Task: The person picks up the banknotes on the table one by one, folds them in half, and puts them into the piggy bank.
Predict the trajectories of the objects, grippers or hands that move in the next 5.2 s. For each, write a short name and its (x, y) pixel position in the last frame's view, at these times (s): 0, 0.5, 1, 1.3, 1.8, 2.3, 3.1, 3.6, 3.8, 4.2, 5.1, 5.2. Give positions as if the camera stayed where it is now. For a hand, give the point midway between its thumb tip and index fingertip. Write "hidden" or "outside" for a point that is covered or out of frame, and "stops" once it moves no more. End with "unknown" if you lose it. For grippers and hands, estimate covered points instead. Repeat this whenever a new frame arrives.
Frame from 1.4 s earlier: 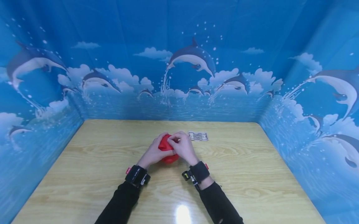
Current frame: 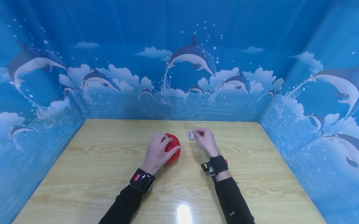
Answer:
paper banknote: (195, 136) (195, 136) (198, 136) (198, 141) (199, 144) (201, 142) (198, 140) (197, 137) stops
left hand: (175, 145) (187, 149) (199, 153) (201, 156) (201, 157) (198, 151) (197, 144) (197, 142) (198, 143) (199, 144) (193, 139) (192, 139)
right hand: (192, 132) (203, 136) (203, 142) (205, 143) (208, 140) (207, 142) (200, 142) (196, 139) (195, 138) stops

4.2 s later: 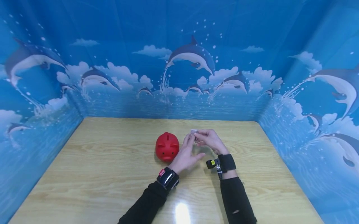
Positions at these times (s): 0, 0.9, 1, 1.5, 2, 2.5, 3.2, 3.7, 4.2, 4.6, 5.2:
left hand: (198, 143) (192, 138) (191, 138) (192, 138) stops

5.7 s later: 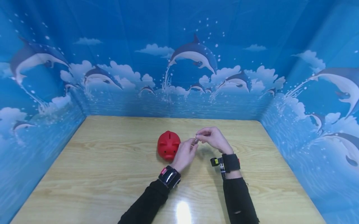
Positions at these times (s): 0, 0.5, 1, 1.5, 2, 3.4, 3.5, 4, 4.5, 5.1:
paper banknote: (196, 139) (196, 139) (196, 139) (196, 137) (198, 135) (186, 130) (184, 130) (181, 131) (178, 132) (175, 133)
left hand: (197, 142) (197, 143) (196, 143) (197, 142) (197, 138) (183, 136) (181, 136) (179, 138) (176, 138) (170, 139)
right hand: (195, 135) (195, 136) (194, 137) (194, 137) (196, 132) (183, 130) (182, 130) (178, 132) (175, 132) (173, 132)

